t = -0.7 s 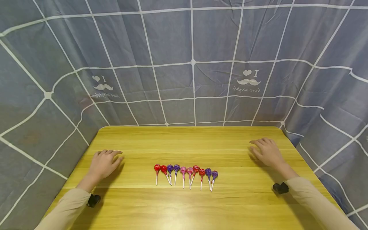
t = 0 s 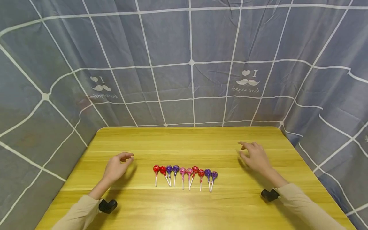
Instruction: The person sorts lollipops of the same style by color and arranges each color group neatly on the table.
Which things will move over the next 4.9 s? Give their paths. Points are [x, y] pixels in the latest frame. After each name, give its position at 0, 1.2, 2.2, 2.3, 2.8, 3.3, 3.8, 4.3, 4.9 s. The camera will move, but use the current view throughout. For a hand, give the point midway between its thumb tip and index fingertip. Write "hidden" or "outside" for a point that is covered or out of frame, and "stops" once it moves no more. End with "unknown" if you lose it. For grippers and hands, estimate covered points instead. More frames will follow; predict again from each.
left hand: [131, 156] [151, 163] [154, 167] [154, 167] stops
right hand: [238, 148] [214, 158] [200, 172] stops

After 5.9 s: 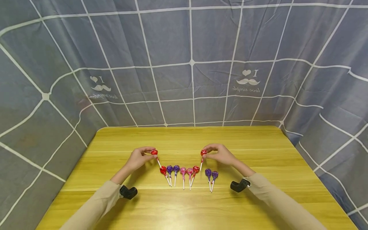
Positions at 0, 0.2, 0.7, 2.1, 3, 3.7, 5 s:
red lollipop: [155, 153] [157, 151] [164, 139] [177, 128] stops
red lollipop: [204, 154] [202, 151] [195, 139] [185, 128] stops
left hand: [153, 153] [156, 150] [161, 138] [175, 128] [177, 128] [175, 128] [165, 133]
right hand: [201, 155] [199, 151] [193, 139] [183, 128] [181, 128] [182, 128] [190, 129]

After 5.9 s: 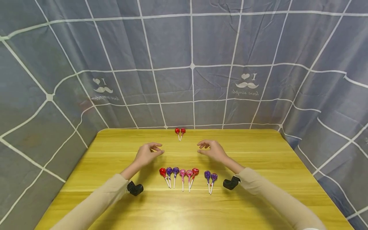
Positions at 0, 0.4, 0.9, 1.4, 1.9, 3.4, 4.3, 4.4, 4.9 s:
red lollipop: [163, 173] [163, 173] [163, 173] [163, 173] [163, 172] [163, 172] [161, 168] [161, 167] [164, 160]
red lollipop: [195, 172] [195, 172] [195, 172] [195, 172] [195, 172] [195, 171] [196, 170] [196, 169] [198, 165]
left hand: [161, 149] [161, 161] [159, 169] [160, 171] [160, 171] [162, 172] [160, 168] [160, 166] [163, 159]
right hand: [196, 148] [197, 159] [196, 167] [193, 171] [192, 171] [192, 172] [193, 170] [193, 170] [195, 164]

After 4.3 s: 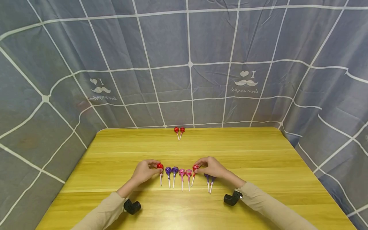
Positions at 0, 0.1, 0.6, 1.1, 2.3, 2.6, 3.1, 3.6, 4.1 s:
red lollipop: [160, 168] [160, 167] [163, 159] [172, 150] [187, 132] [191, 129] [193, 129] stops
red lollipop: [195, 169] [195, 169] [197, 164] [201, 154] [200, 133] [200, 130] stops
left hand: [159, 167] [159, 166] [162, 159] [170, 149] [186, 131] [189, 128] [192, 128] stops
right hand: [192, 169] [193, 169] [195, 164] [199, 153] [198, 133] stops

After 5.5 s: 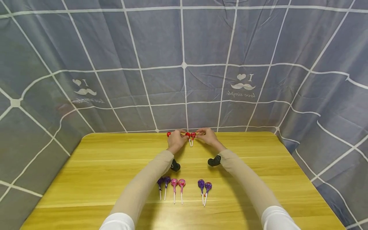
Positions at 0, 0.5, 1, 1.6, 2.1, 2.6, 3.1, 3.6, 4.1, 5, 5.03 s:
left hand: [185, 134] [181, 136] [173, 143] [160, 156] [157, 170] [158, 179] [159, 180] [158, 181] [158, 181] [154, 180] [154, 180]
right hand: [194, 134] [196, 137] [200, 142] [205, 153] [206, 166] [207, 178] [207, 184] [206, 187] [206, 187] [212, 185] [212, 184]

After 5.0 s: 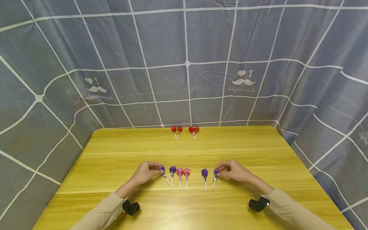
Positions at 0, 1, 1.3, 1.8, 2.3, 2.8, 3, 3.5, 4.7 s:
purple lollipop: [162, 171] [156, 152] [158, 148] [165, 142] [172, 141] stops
purple lollipop: [216, 173] [213, 151] [207, 148] [194, 145] [185, 142] [182, 141] stops
left hand: [161, 169] [154, 150] [156, 146] [163, 140] [170, 139] stops
right hand: [215, 173] [213, 150] [206, 147] [193, 145] [183, 142] [179, 140] stops

